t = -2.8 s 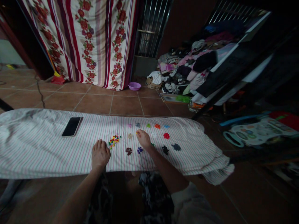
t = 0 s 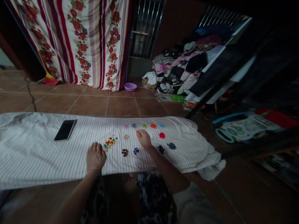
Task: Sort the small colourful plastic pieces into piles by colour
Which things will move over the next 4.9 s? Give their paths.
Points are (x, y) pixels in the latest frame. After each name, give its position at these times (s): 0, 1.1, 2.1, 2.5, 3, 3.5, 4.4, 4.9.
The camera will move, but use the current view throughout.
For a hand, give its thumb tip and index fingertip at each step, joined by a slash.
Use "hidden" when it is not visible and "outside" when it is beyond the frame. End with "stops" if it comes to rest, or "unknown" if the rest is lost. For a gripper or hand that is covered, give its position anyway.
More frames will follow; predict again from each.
small red plastic piece: (137, 132) (163, 135) hidden hidden hidden hidden hidden hidden
right hand: (138, 133)/(135, 132) (165, 136)/(162, 134) (127, 144)/(122, 143) (117, 141)/(112, 139) (115, 140)/(110, 138) (113, 141)/(111, 139) (112, 137)/(109, 138) (112, 136)/(109, 138)

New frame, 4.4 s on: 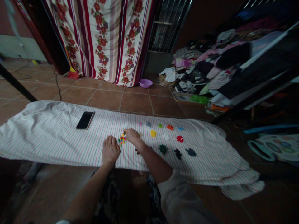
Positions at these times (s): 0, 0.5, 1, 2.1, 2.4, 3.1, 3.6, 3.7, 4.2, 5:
small brown plastic piece: hidden (124, 132) (126, 133) (142, 144) (140, 149) (141, 152) (140, 152) (139, 152) hidden hidden
right hand: (126, 133)/(123, 134) (126, 132)/(123, 133) (127, 134)/(124, 133) (144, 147)/(140, 146) (143, 152)/(139, 150) (143, 156)/(140, 148) (143, 155)/(138, 149) (143, 155)/(139, 149) (143, 155)/(140, 148) (142, 155)/(139, 145)

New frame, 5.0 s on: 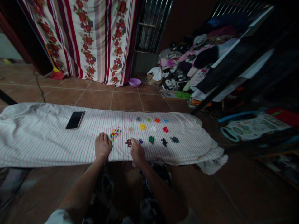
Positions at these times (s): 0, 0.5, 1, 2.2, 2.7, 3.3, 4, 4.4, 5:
small light blue plastic piece: hidden hidden hidden hidden (119, 130) (126, 131) (134, 132) (145, 134) (168, 126)
right hand: (134, 146)/(130, 138) (133, 144)/(129, 137) (133, 141)/(128, 136) (118, 132)/(117, 132) (120, 129)/(119, 130) (127, 132)/(125, 132) (135, 135)/(133, 133) (146, 136)/(144, 134) (169, 127)/(166, 126)

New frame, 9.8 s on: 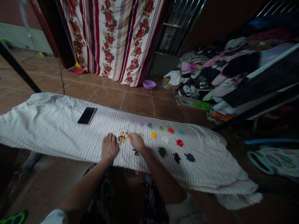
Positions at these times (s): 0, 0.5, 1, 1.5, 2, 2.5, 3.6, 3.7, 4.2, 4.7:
small yellow plastic piece: hidden (127, 134) (126, 134) (126, 134) (141, 134) (155, 134) (156, 135) (156, 135) hidden hidden
right hand: (130, 137)/(127, 136) (130, 136)/(127, 135) (129, 136)/(126, 135) (128, 136)/(126, 135) (142, 136)/(140, 133) (157, 136)/(154, 134) (158, 137)/(155, 134) (159, 137)/(155, 134) (135, 138)/(132, 137) (127, 137)/(124, 136)

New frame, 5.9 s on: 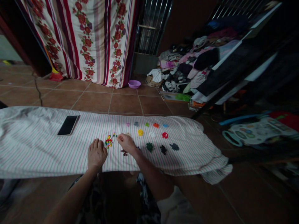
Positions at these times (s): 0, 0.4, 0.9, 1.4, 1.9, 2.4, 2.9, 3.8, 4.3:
small yellow plastic piece: (118, 138) (138, 131) (143, 130) (141, 130) (142, 130) hidden hidden hidden hidden
right hand: (119, 139)/(117, 139) (138, 132)/(137, 131) (144, 130)/(142, 129) (143, 130)/(140, 129) (144, 132)/(140, 128) (136, 131)/(131, 129) (119, 137)/(115, 135) (116, 133)/(113, 134) (116, 134)/(114, 135)

